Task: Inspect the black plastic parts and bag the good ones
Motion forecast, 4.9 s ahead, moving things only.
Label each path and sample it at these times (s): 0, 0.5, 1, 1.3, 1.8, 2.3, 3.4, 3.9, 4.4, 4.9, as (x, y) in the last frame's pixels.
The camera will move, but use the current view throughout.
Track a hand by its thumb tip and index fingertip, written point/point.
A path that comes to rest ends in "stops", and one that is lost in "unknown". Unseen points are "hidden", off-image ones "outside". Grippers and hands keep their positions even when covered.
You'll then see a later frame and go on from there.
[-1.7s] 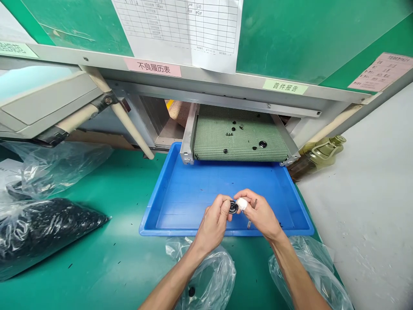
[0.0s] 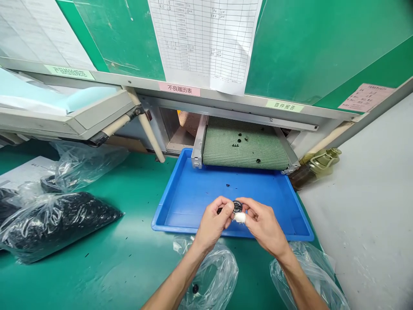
large black plastic disc: (219, 210) hidden hidden hidden (228, 230) hidden hidden hidden hidden hidden
large black plastic disc: (237, 207) (236, 210) (235, 207) (234, 214) (236, 219) hidden hidden hidden hidden hidden
small black plastic cap: (228, 184) (228, 184) (228, 184) (228, 184) (228, 184) (228, 184) (228, 184) (228, 184) (228, 190) (228, 197)
left hand: (235, 202)/(232, 211) (232, 205)/(237, 210) (230, 200)/(233, 200) (229, 208)/(234, 207) (233, 211)/(235, 214) (286, 295)/(278, 299) outside/(325, 302) (226, 198)/(229, 193) (234, 187)/(233, 187) (230, 198)/(228, 194)
right hand: (243, 215)/(233, 204) (239, 217)/(231, 210) (244, 198)/(238, 195) (249, 198)/(247, 201) (260, 196)/(250, 184) (337, 284)/(331, 267) outside/(344, 290) unknown

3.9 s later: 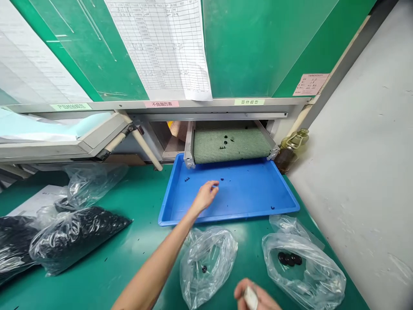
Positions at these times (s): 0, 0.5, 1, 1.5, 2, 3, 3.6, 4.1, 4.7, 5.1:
slim trimming knife: hidden hidden (248, 232) (242, 216) (236, 199) (233, 203) (234, 201) (237, 201) (256, 190) (252, 193)
small black plastic cap: (222, 179) (221, 182) (220, 187) (216, 193) (214, 193) (213, 194) (215, 191) (217, 193) (212, 192) hidden
small black plastic cap: (243, 154) (243, 154) (243, 154) (243, 154) (243, 154) (243, 154) (243, 154) (243, 154) (241, 177) (214, 185)
left hand: (219, 188)/(222, 184) (226, 179)/(226, 179) (220, 186)/(220, 184) (213, 191)/(212, 190) (214, 194)/(212, 191) (213, 194)/(213, 191) (217, 192)/(214, 189) (218, 192)/(217, 190) (215, 192)/(215, 189) (217, 188)/(219, 188)

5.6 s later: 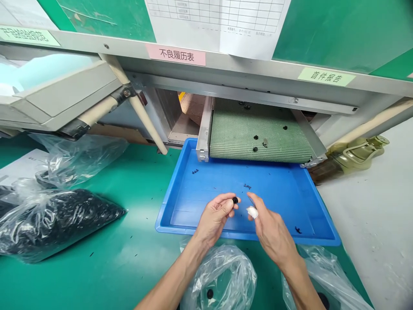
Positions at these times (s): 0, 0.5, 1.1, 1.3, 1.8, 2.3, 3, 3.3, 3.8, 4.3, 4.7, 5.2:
slim trimming knife: (272, 215) (266, 227) (266, 228) (267, 228) (268, 231) (265, 236) (276, 211) (268, 203) (266, 209) (263, 217) (260, 226) (264, 232)
small black plastic cap: (235, 200) (235, 201) (235, 201) (237, 202) (236, 206) (235, 205) (228, 200) (224, 209) hidden hidden hidden hidden
small black plastic cap: (255, 149) (255, 149) (255, 149) (255, 149) (255, 149) (255, 149) (255, 149) (258, 188) (236, 204) (235, 202) (238, 208) (246, 211)
left hand: (234, 202)/(235, 196) (237, 205)/(231, 199) (235, 205)/(231, 200) (236, 207)/(232, 197) (238, 210)/(232, 204) (237, 209)/(232, 203) (231, 199)/(227, 198) (231, 198)/(230, 199) (236, 203)/(237, 200) (228, 201)/(228, 200) (229, 201)/(227, 201) (233, 204)/(229, 203)
right hand: (259, 214)/(248, 195) (253, 216)/(242, 205) (252, 219)/(237, 207) (253, 219)/(237, 206) (251, 220)/(237, 207) (246, 217)/(236, 204) (265, 200)/(256, 197) (258, 194)/(250, 190) (250, 213)/(235, 200) (255, 216)/(239, 200) (252, 222)/(236, 210) (251, 222)/(237, 209)

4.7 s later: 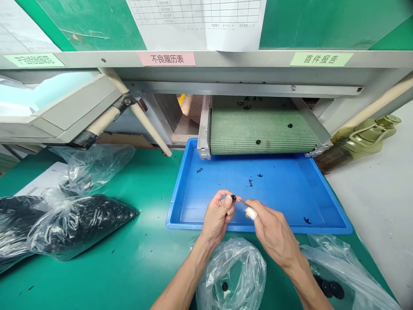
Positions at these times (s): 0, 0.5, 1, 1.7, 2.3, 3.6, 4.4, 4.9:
slim trimming knife: (265, 217) (269, 223) (268, 223) (260, 217) (272, 225) (266, 223) (268, 239) (292, 196)
small black plastic cap: (233, 198) (237, 200) (239, 202) (241, 206) (238, 204) (247, 202) (248, 206) hidden
left hand: (232, 195)/(231, 196) (235, 198)/(233, 197) (236, 202)/(235, 199) (238, 204)/(237, 207) (241, 207)/(236, 202) (248, 205)/(245, 201) (250, 212)/(246, 206) (235, 189)/(235, 186)
right hand: (256, 214)/(240, 203) (256, 214)/(241, 203) (256, 215)/(240, 203) (250, 210)/(237, 203) (258, 220)/(244, 206) (253, 207)/(248, 215) (257, 208)/(252, 217) (281, 192)/(276, 188)

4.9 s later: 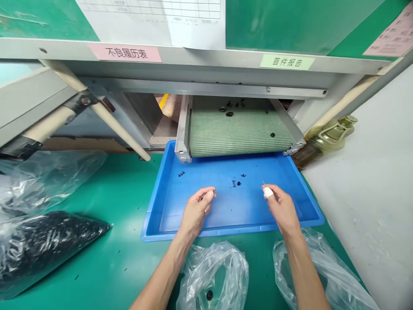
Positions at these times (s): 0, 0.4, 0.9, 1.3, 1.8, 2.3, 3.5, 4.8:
slim trimming knife: (272, 195) (257, 194) hidden hidden hidden (260, 236) (256, 249) (251, 251)
small black plastic cap: (239, 183) (239, 181) (225, 201) (218, 201) (216, 207) (223, 215) (220, 221) (229, 217)
left hand: (216, 192)/(217, 189) (222, 192)/(219, 196) (227, 200)/(230, 197) (219, 198)/(224, 194) (219, 204)/(222, 198) (224, 211)/(224, 203) (226, 221)/(220, 215) (231, 218)/(229, 212)
right hand: (262, 192)/(258, 188) (238, 184)/(234, 185) (230, 202)/(229, 199) (243, 203)/(235, 189) (242, 219)/(227, 204) (250, 225)/(234, 213) (237, 229)/(221, 218) (235, 219)/(234, 227)

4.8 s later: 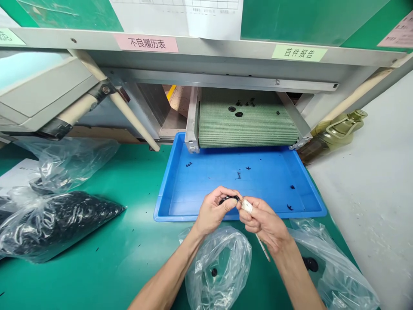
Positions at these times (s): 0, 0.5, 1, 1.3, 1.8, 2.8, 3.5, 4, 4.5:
slim trimming knife: (255, 231) (259, 209) (260, 207) (288, 208) (368, 211) hidden hidden hidden (266, 120)
small black plastic cap: (236, 198) (235, 199) (241, 205) (239, 200) (235, 208) hidden hidden hidden hidden
left hand: (237, 202)/(235, 197) (237, 203)/(235, 198) (241, 208)/(242, 202) (241, 202)/(240, 198) (240, 206)/(243, 208) (221, 268)/(222, 256) unknown
right hand: (240, 202)/(239, 210) (246, 203)/(237, 197) (247, 197)/(243, 204) (262, 190)/(254, 185) (350, 201)/(338, 184) (285, 253)/(267, 228) (247, 121)/(242, 116) (235, 128)/(238, 124) (244, 105)/(246, 104)

